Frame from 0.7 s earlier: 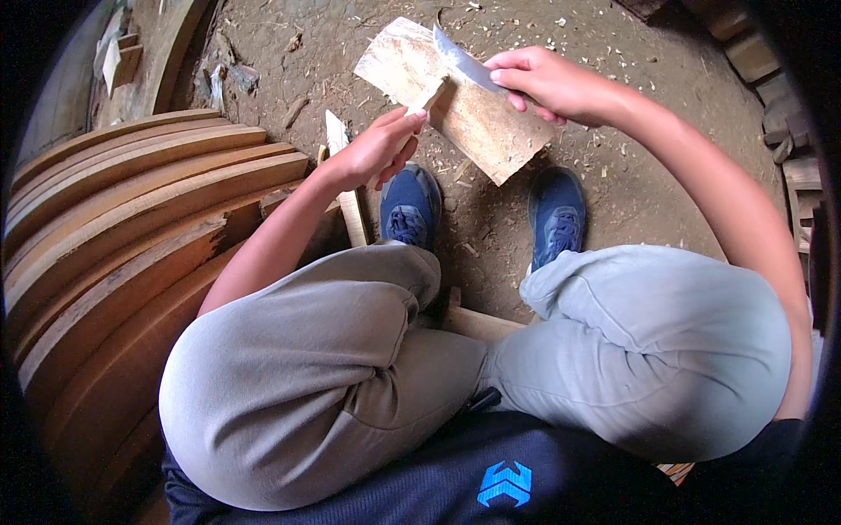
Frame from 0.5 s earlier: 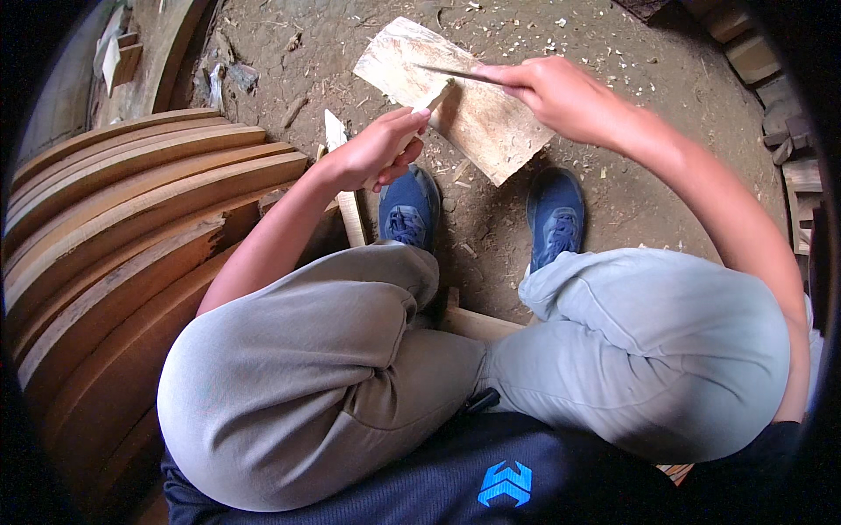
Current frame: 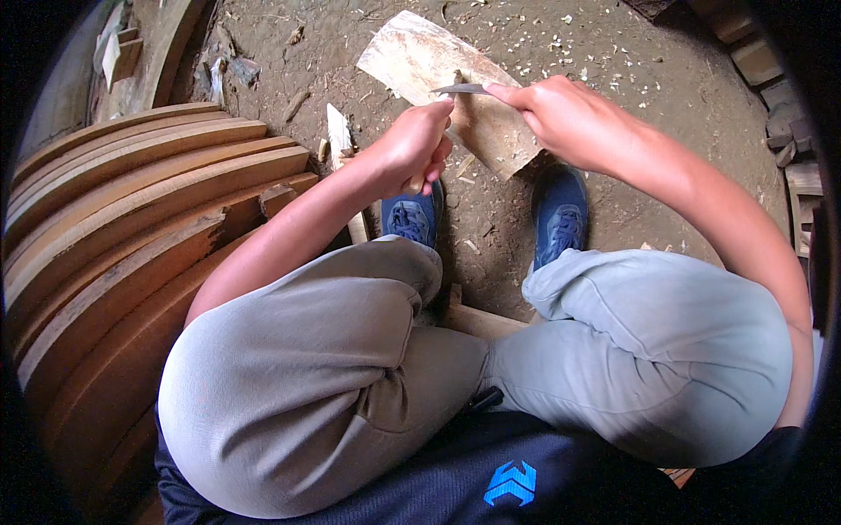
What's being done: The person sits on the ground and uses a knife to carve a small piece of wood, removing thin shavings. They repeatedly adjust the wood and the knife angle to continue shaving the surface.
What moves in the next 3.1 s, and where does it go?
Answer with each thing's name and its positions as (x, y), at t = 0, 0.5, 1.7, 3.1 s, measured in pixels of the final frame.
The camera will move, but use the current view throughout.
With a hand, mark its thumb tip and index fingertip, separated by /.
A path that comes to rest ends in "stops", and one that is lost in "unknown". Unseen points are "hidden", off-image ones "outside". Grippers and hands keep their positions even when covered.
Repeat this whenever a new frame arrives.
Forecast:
small pale wooden stick: (445, 102) (441, 97) (437, 102) (438, 126)
right hand: (534, 107)/(499, 91) (508, 103)/(497, 98) (515, 97)/(505, 90) (509, 103)/(505, 94)

